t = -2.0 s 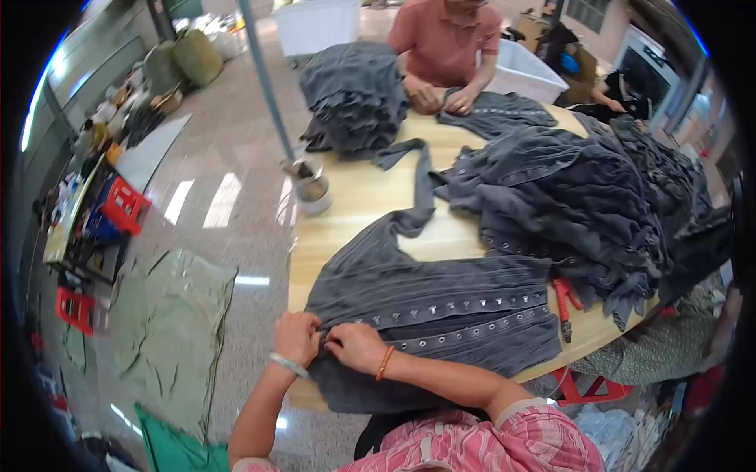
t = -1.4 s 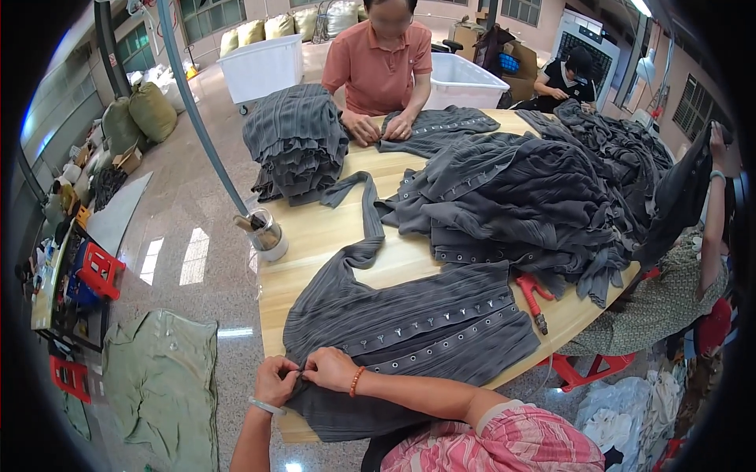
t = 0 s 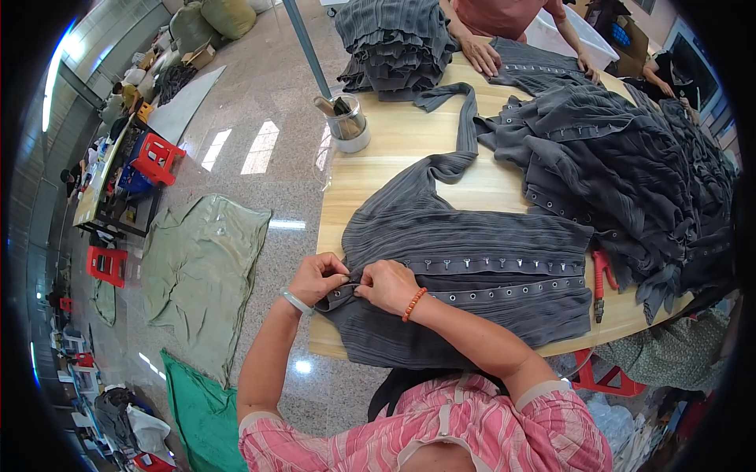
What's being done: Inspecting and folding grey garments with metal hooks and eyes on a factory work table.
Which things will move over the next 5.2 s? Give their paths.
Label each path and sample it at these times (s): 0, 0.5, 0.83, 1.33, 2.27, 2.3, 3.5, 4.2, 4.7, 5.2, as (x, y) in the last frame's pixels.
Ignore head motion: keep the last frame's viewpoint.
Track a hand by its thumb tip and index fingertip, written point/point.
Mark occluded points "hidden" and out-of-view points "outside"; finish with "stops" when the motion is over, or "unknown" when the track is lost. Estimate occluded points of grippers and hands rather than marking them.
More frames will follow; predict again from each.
grey ribbed long-sleeve top with metal hooks and eyes: (455, 282) (463, 280) (465, 280) (499, 271) (469, 281) (471, 282) (484, 277) (478, 268) stops
thin metal hook tool: (353, 283) (372, 287) (371, 279) (377, 281) (388, 283) (390, 282) hidden (428, 283) (427, 285) (447, 287)
left hand: (346, 280)/(345, 274) (354, 270)/(354, 255) (364, 276)/(363, 271) (357, 269)/(359, 265) (382, 280)/(384, 276) (383, 280)/(385, 276) (400, 272)/(400, 273) (420, 280)/(420, 275) (417, 280)/(417, 279) (437, 279)/(438, 272)
right hand: (360, 292)/(367, 290) (380, 292)/(382, 289) (373, 283)/(378, 281) (367, 278)/(375, 278) (393, 286)/(400, 284) (393, 285)/(401, 284) (407, 282)/(416, 281) (432, 287)/(436, 283) (434, 289)/(442, 289) (450, 291)/(454, 288)

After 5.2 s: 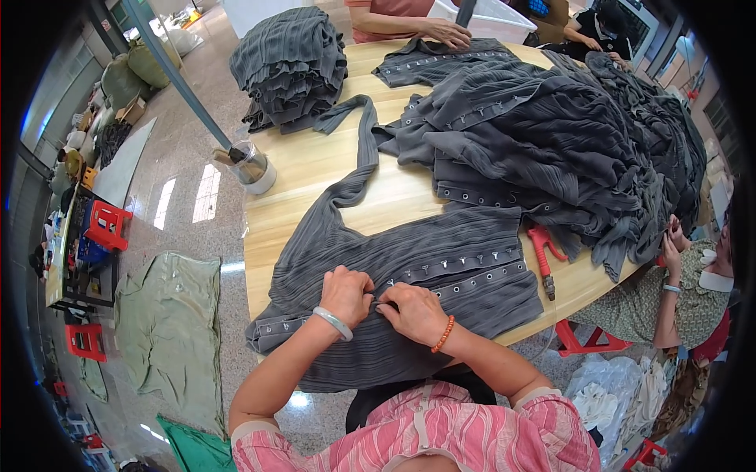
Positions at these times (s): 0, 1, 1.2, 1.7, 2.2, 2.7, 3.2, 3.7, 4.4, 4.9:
grey ribbed long-sleeve top with metal hooks and eyes: (406, 277) (399, 291) (400, 286) (401, 311) (406, 301) (406, 300) (405, 299) (403, 303) (413, 303) (412, 300)
thin metal hook tool: (378, 303) (392, 300) (396, 300) (404, 297) (411, 294) (409, 288) (405, 285) (407, 290) (422, 284) (422, 285)
left hand: (368, 297)/(368, 290) (363, 292)/(363, 288) (386, 292)/(384, 281) (380, 292)/(380, 293) (392, 286)/(388, 284) (399, 286)/(400, 285) (398, 283)/(397, 283) (396, 281)/(395, 280) (411, 284)/(413, 279) (410, 281)/(412, 280)
right hand: (381, 307)/(386, 302) (400, 305)/(405, 301) (400, 303)/(404, 299) (386, 300)/(395, 295) (421, 296)/(423, 295) (411, 291)/(416, 289) (409, 288)/(418, 288) (414, 292)/(423, 293) (426, 290)/(431, 286) (426, 293)/(436, 291)

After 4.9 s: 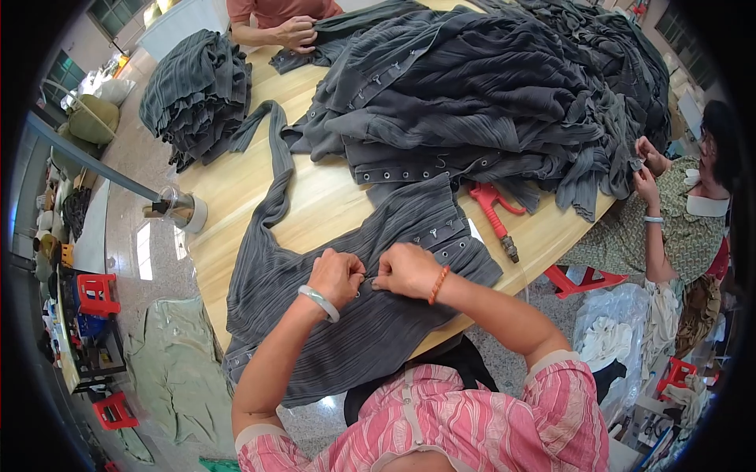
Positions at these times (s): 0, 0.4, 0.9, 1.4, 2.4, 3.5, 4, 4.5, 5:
grey ribbed long-sleeve top with metal hooks and eyes: (364, 296) (371, 301) (377, 299) (370, 303) (372, 290) (385, 303) (375, 303) (383, 297) (396, 299)
thin metal hook tool: (371, 278) (392, 275) hidden hidden hidden (404, 266) (410, 266) (416, 266) hidden
left hand: (357, 277)/(360, 275) (378, 269)/(377, 258) (372, 271)/(373, 270) (374, 269)/(375, 265) (380, 268)/(380, 259) (394, 267)/(395, 262) (391, 263)/(391, 262) (388, 258)/(388, 254) (411, 259)/(412, 252)
right hand: (376, 286)/(387, 281) (394, 280)/(399, 273) (384, 278)/(395, 275) (385, 277)/(399, 275) (390, 275)/(395, 270) (408, 270)/(414, 266) (402, 267)/(417, 265) (424, 273)/(427, 269) (424, 264)/(428, 260)

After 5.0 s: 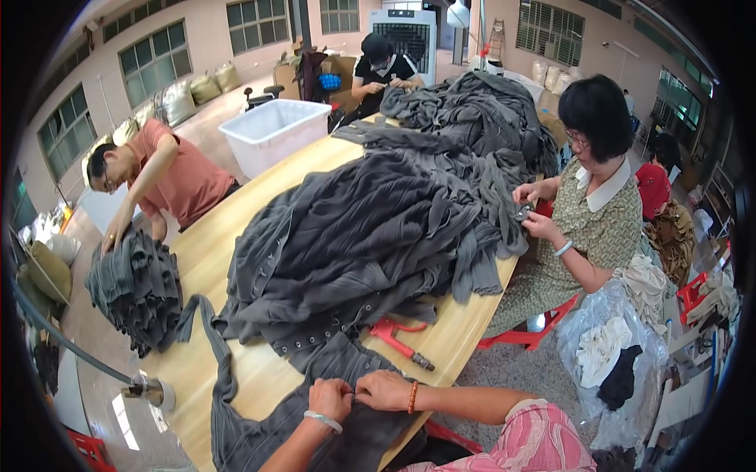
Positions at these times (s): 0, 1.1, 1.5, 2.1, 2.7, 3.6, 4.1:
grey ribbed long-sleeve top with metal hooks and eyes: (348, 431) (340, 442) (346, 439) (344, 432) (346, 431) (337, 435) (330, 443)
thin metal hook tool: hidden (365, 392) (370, 388) (375, 384) (379, 380) hidden hidden
left hand: (348, 396)/(347, 390) (344, 392)/(346, 391) (361, 388)/(359, 383) (353, 382)/(352, 385) (358, 381)/(358, 381) (374, 375)/(372, 374) (371, 373)/(373, 373)
right hand: (358, 397)/(362, 392) (374, 394)/(377, 389) (374, 391)/(379, 385) (361, 387)/(368, 385) (390, 382)/(392, 379) (380, 376)/(390, 376) (377, 377)/(391, 374)

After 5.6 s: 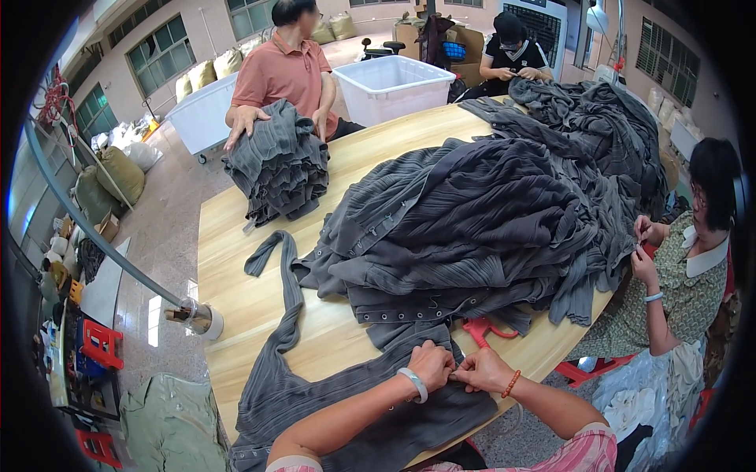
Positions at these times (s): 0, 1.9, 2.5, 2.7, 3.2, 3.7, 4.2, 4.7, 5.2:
grey ribbed long-sleeve top with metal hooks and eyes: (376, 427) (348, 402) (336, 397) (340, 387) (326, 406) (350, 404) (338, 399) (337, 402) (353, 385)
left hand: (448, 371)/(449, 368) (303, 409)/(279, 380) outside outside outside (257, 442)/(272, 456) (375, 444)/(381, 423) (392, 437)/(394, 433) (338, 417)/(329, 401)
right hand: (451, 376)/(459, 381) (388, 367)/(378, 349) (463, 452)/(465, 442) (464, 449)/(458, 429) (496, 459)/(486, 453) (500, 366)/(490, 363) (444, 369)/(430, 373) (432, 370)/(416, 349) (422, 160)/(421, 124)

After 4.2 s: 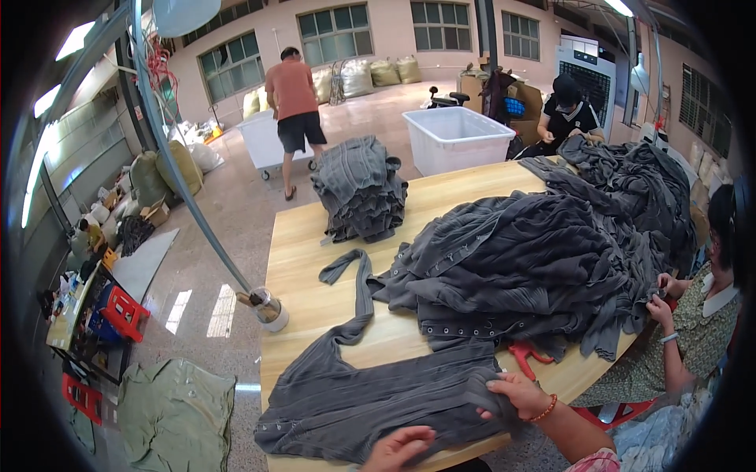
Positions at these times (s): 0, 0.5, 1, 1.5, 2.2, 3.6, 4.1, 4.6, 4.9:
grey ribbed long-sleeve top with metal hooks and eyes: (387, 405) (388, 406) (400, 396) (401, 395) (395, 409) (396, 408) (401, 413) (389, 429) (389, 400)
left hand: (418, 444)/(426, 427) (436, 438)/(437, 437) (381, 423)/(376, 407) (375, 398)/(372, 384) (380, 429)/(378, 419) (376, 430)/(372, 413) (300, 383)/(289, 363) (294, 405)/(284, 395) (288, 401)/(282, 397)
right hand: (489, 384)/(476, 387) (480, 383)/(468, 364) (495, 208)/(496, 179) (474, 172)/(474, 154) (482, 184)/(483, 162) (493, 386)/(495, 374) (424, 300)/(426, 298) (348, 271)/(354, 271) (374, 207)/(377, 203)

